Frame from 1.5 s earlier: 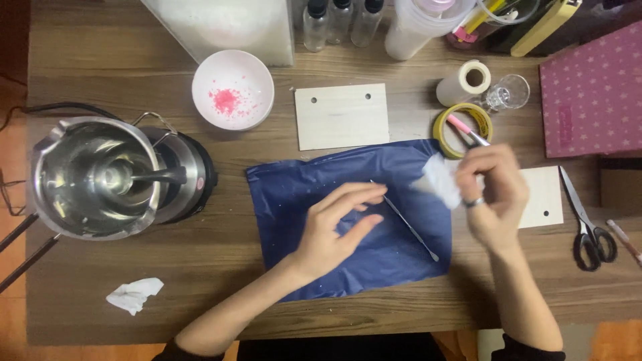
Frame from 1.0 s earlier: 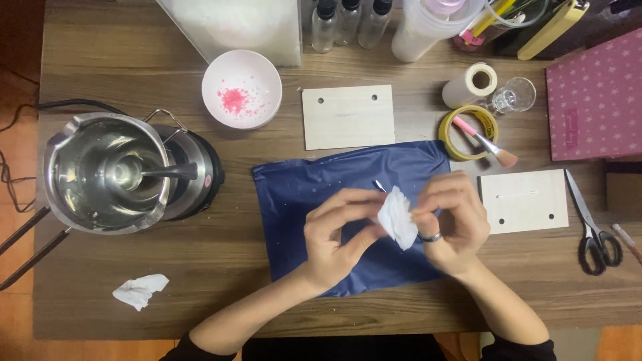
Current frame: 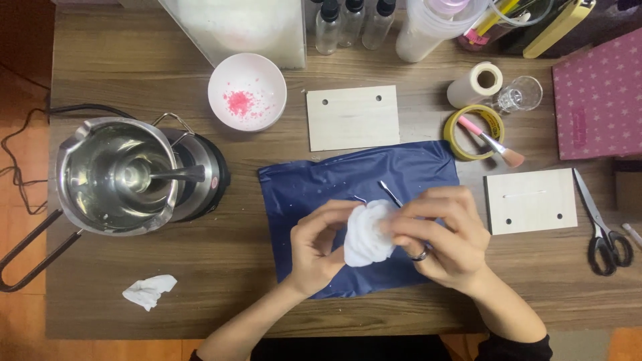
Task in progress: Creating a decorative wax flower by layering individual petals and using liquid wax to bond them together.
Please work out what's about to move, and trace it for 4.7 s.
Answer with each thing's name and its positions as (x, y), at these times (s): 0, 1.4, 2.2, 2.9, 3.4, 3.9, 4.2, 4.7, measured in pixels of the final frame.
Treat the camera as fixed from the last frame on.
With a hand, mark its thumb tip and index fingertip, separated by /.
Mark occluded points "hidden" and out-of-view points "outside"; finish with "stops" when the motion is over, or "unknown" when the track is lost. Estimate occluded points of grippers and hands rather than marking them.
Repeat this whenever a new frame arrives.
white wax flower: (369, 233) (350, 255) (350, 262) (347, 263) (329, 260) (334, 255) (358, 232) (368, 235)
left hand: (368, 239)/(362, 216) (336, 274)/(331, 246) (342, 271)/(334, 249) (339, 274)/(334, 250) (327, 273)/(309, 257) (330, 259)/(312, 243) (349, 238)/(348, 213) (360, 239)/(367, 219)
right hand: (395, 233)/(387, 225) (386, 272)/(370, 280) (387, 268)/(371, 288) (372, 276)/(375, 288) (383, 281)/(372, 273) (381, 257)/(380, 244) (399, 241)/(392, 229) (401, 253)/(386, 241)

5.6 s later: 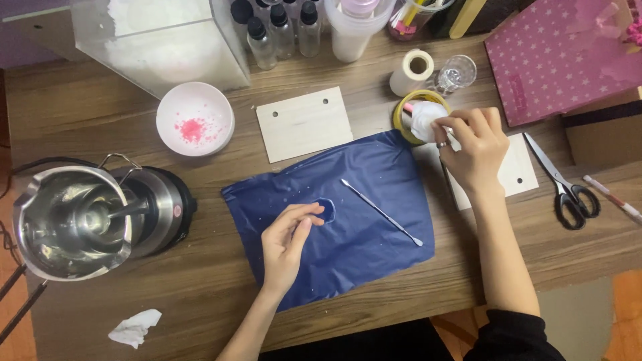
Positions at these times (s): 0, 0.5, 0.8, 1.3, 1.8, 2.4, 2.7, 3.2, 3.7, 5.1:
thin metal spatula: (381, 213) (381, 213) (381, 213) (381, 213) (381, 213) (381, 213) (381, 213) (377, 202) (389, 196) (387, 213)
left hand: (308, 219)/(319, 204) (310, 219)/(322, 209) (309, 220)/(323, 212) (310, 221)/(323, 215) (281, 209)/(293, 198) (279, 208)/(283, 203) (275, 206)/(283, 199) (285, 209)/(289, 203) (283, 206)/(286, 201) (315, 241)/(323, 237)
right hand: (441, 120)/(440, 123) (431, 122)/(434, 127) (433, 122)/(435, 126) (433, 126)/(436, 128) (408, 240)/(418, 248) (370, 195)/(381, 193) (362, 202)/(376, 196) (372, 204)/(379, 201) (381, 194)/(381, 191) (368, 216)/(374, 214)

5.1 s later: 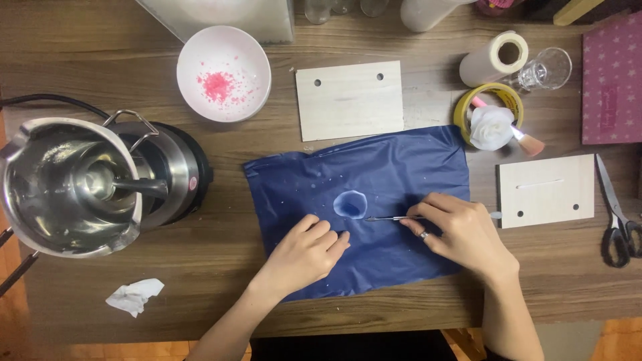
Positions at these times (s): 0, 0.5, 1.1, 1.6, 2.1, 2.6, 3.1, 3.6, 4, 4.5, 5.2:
thin metal spatula: (419, 218) (413, 219) (408, 220) (407, 219) (404, 219) (402, 219) (401, 218) (405, 218) (388, 239) (366, 237) (364, 234)
left hand: (339, 240)/(348, 237) (356, 253)/(365, 236) (358, 254)/(365, 234) (358, 255)/(364, 236) (358, 256)/(364, 237) (358, 256)/(364, 236) (360, 258)/(363, 237) (356, 254)/(360, 234) (352, 259)/(354, 234) (342, 253)/(343, 234) (336, 251)/(336, 227)
right hand: (404, 223)/(411, 221) (402, 224)/(408, 224) (399, 224)/(405, 223) (398, 224)/(404, 224) (398, 224)/(402, 224) (396, 227)/(402, 227) (396, 227)/(400, 226) (400, 228)/(406, 227) (399, 253)/(397, 252) (373, 255)/(368, 251) (375, 260)/(365, 248)

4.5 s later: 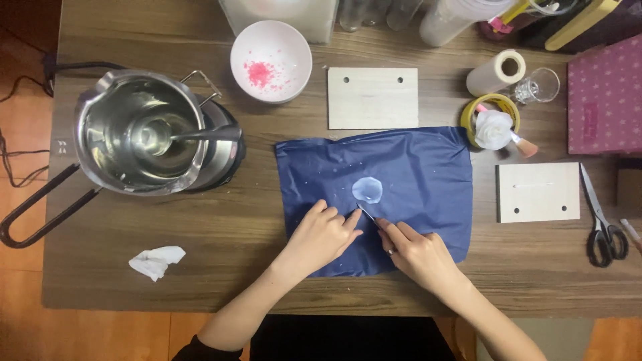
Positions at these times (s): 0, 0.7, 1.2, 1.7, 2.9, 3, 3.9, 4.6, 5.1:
thin metal spatula: (377, 223) (373, 222) (373, 219) (371, 218) (394, 226) stops
right hand: (388, 232)/(383, 229) (387, 241)/(379, 228) (384, 235)/(379, 229) (382, 234)/(376, 226) (403, 242)/(399, 232) (402, 240)/(399, 232) (400, 238)/(396, 229) (395, 237)/(394, 231) (395, 236)/(393, 230)

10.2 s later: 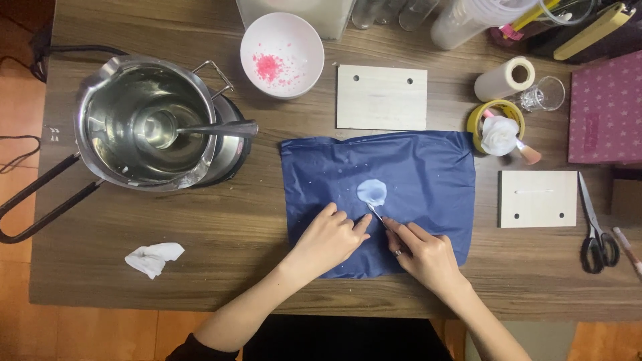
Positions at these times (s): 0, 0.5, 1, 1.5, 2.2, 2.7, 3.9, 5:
left hand: (365, 235)/(369, 220) (365, 237)/(369, 220) (364, 238)/(368, 221) (364, 238)/(369, 220) (354, 222)/(355, 210) stops

